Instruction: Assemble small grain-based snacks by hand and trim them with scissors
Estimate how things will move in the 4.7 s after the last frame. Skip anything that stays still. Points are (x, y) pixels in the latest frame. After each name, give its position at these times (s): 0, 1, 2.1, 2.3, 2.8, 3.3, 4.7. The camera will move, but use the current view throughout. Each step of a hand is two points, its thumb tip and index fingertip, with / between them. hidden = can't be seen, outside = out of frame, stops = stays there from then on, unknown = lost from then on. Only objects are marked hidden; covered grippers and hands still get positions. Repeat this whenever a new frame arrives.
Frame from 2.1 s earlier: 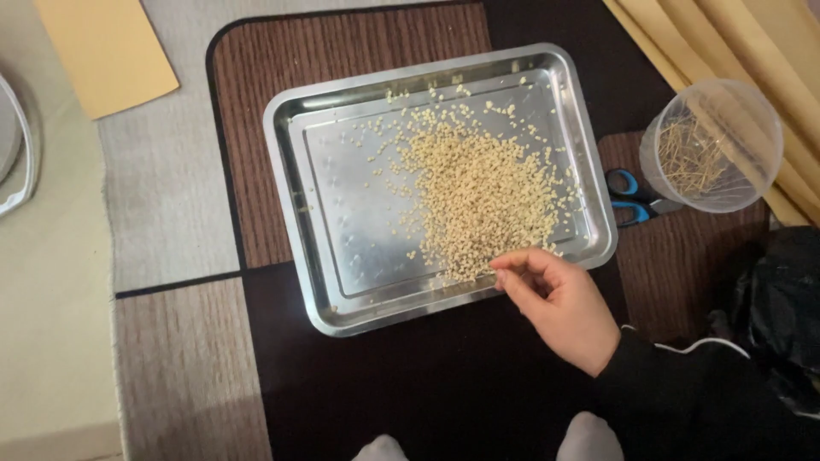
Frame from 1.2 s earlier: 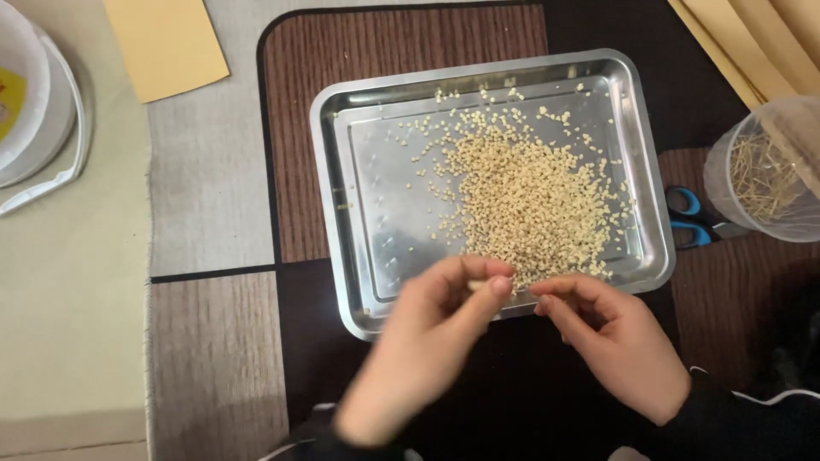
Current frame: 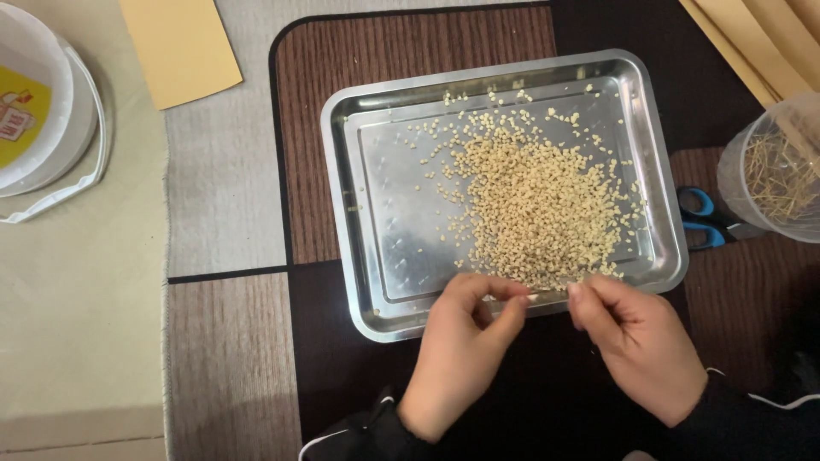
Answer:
thin pale dough strip: (530, 297) (524, 294) (526, 304) (537, 311) (551, 312) hidden (510, 304)
left hand: (524, 304)/(528, 297) (519, 302)/(522, 301) (526, 307)/(518, 280) (529, 315)/(525, 284) (533, 323)/(543, 295) (493, 296)/(494, 266) (504, 309)/(507, 280)
right hand: (572, 292)/(582, 328) (568, 294)/(559, 284) (550, 311)/(534, 283) (551, 311)/(544, 312) (570, 292)/(571, 309) (549, 316)/(549, 324) (563, 299)/(556, 278)

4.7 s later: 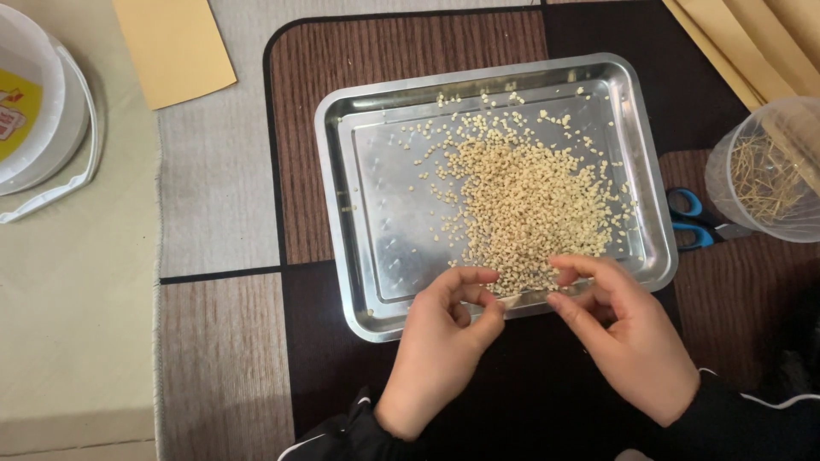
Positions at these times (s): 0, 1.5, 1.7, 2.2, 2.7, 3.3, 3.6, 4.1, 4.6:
thin pale dough strip: (505, 303) (503, 304) (513, 308) (524, 312) (518, 317) (513, 311) (529, 320) (513, 311) (522, 316)
left hand: (498, 309)/(501, 280) (492, 310)/(498, 281) (501, 312)/(502, 283) (507, 321)/(514, 289) (507, 318)/(509, 288) (502, 314)/(503, 285) (516, 324)/(518, 293) (505, 316)/(507, 289) (507, 318)/(510, 290)
right hand: (557, 298)/(550, 277) (561, 295)/(565, 323) (542, 314)/(528, 280) (558, 303)/(564, 329) (533, 327)/(520, 313) (543, 314)/(538, 258) (538, 322)/(531, 325) (561, 296)/(554, 277) (539, 317)/(538, 326)

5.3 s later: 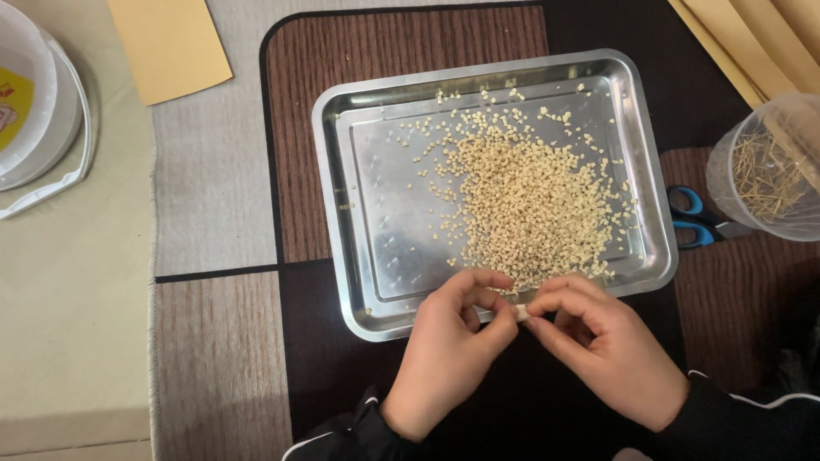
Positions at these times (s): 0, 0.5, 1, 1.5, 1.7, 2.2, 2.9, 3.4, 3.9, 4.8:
right hand: (533, 327)/(523, 317) (554, 296)/(547, 271) (543, 313)/(540, 325) (545, 309)/(533, 266) (535, 322)/(526, 317) (550, 304)/(538, 274) (568, 287)/(566, 321) (533, 325)/(521, 315) (557, 294)/(549, 283) (543, 309)/(533, 267)

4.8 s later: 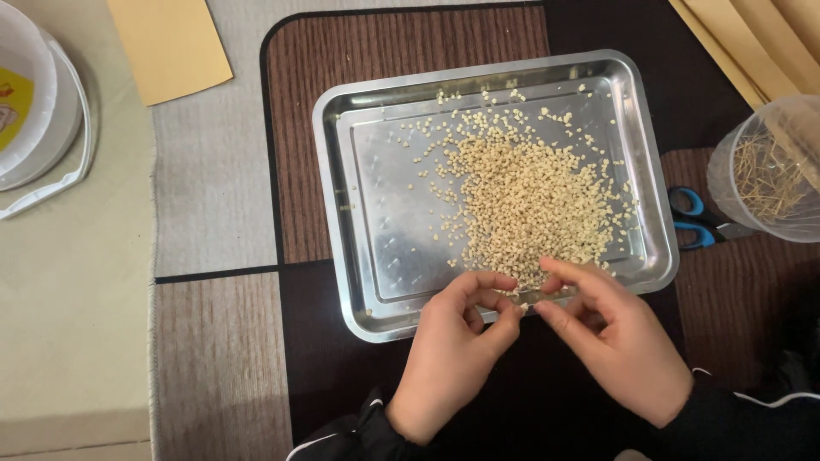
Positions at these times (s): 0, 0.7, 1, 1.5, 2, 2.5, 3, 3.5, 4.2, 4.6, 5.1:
thin pale dough strip: (523, 307) (539, 315) (527, 309) (525, 309) (524, 309) (525, 310) (523, 310) (528, 311) (522, 310) (540, 322) (521, 311)
left hand: (514, 312)/(517, 289) (528, 319)/(533, 295) (517, 315)/(521, 291) (514, 315)/(520, 291) (516, 314)/(520, 291) (517, 315)/(520, 291) (513, 316)/(519, 290) (519, 317)/(520, 289) (516, 315)/(514, 287) (525, 322)/(527, 294) (512, 312)/(511, 285)
right hand: (545, 309)/(535, 267) (556, 302)/(564, 330) (547, 302)/(542, 279) (556, 300)/(540, 276) (569, 299)/(545, 291) (561, 296)/(547, 291) (556, 305)/(536, 292) (536, 321)/(533, 324) (532, 323)/(522, 313) (550, 305)/(548, 323) (541, 313)/(525, 297)

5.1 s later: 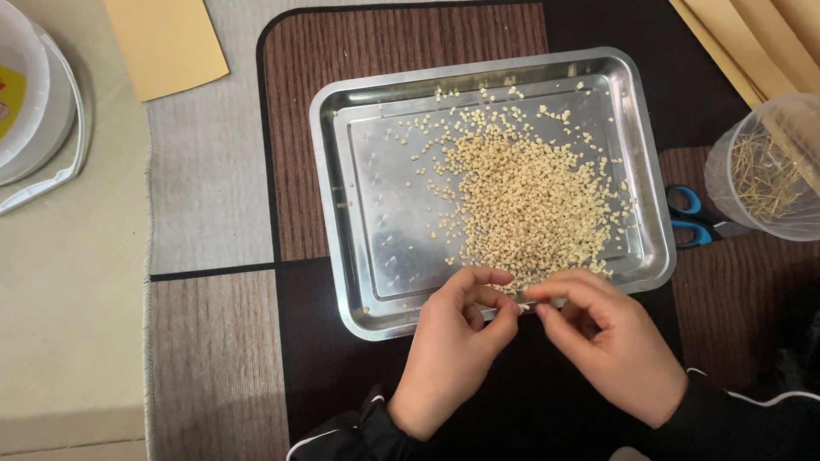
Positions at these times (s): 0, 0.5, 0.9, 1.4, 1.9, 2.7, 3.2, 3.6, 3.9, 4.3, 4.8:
tiny dough pellet: hidden hidden hidden hidden hidden hidden (541, 318) (537, 333) stops
left hand: (512, 310)/(512, 282) (514, 318)/(519, 287) (519, 319)/(522, 291) (514, 313)/(516, 287) (519, 316)/(522, 292) (523, 306)/(518, 286) (515, 311)/(524, 290) (524, 309)/(523, 289) (517, 312)/(524, 289) (504, 292)/(515, 288) (482, 296)/(462, 246)
right hand: (541, 311)/(525, 294) (547, 312)/(539, 307) (540, 318)/(536, 320) (542, 311)/(538, 288) (534, 319)/(530, 321) (532, 322)/(522, 313) (547, 304)/(554, 329) (535, 320)/(527, 317) (553, 300)/(562, 329) (546, 304)/(537, 274) (536, 344)/(541, 336)

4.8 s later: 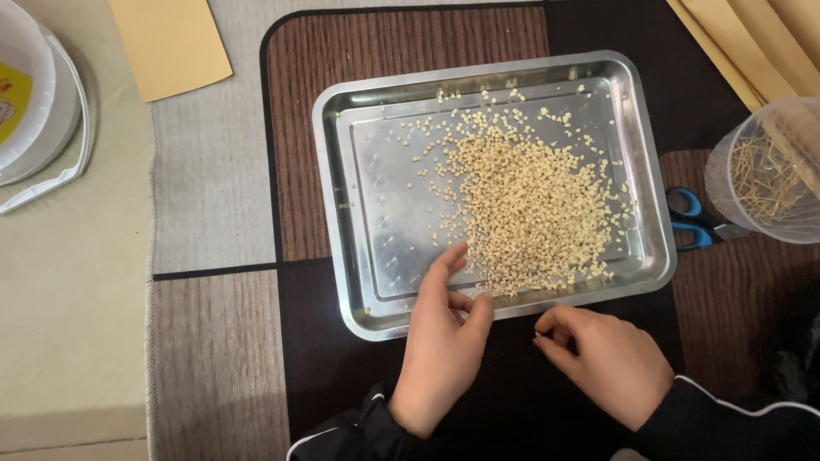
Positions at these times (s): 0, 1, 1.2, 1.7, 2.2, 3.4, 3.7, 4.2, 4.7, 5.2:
black plastic bag: (794, 342) (794, 342) (794, 342) (794, 342) (794, 342) (794, 342) (794, 342) outside outside hidden
left hand: (483, 297)/(464, 247) (484, 309)/(490, 264) (485, 311)/(492, 264) (489, 311)/(495, 266) (490, 311)/(499, 272) (583, 362)/(607, 336) (594, 409)/(622, 387) (593, 410)/(629, 391) (549, 402)/(583, 378) (554, 396)/(583, 375)
right hand: (537, 346)/(542, 338) (568, 288)/(556, 268) (564, 292)/(551, 284) (545, 311)/(535, 309) (537, 324)/(525, 322) outside outside outside outside outside

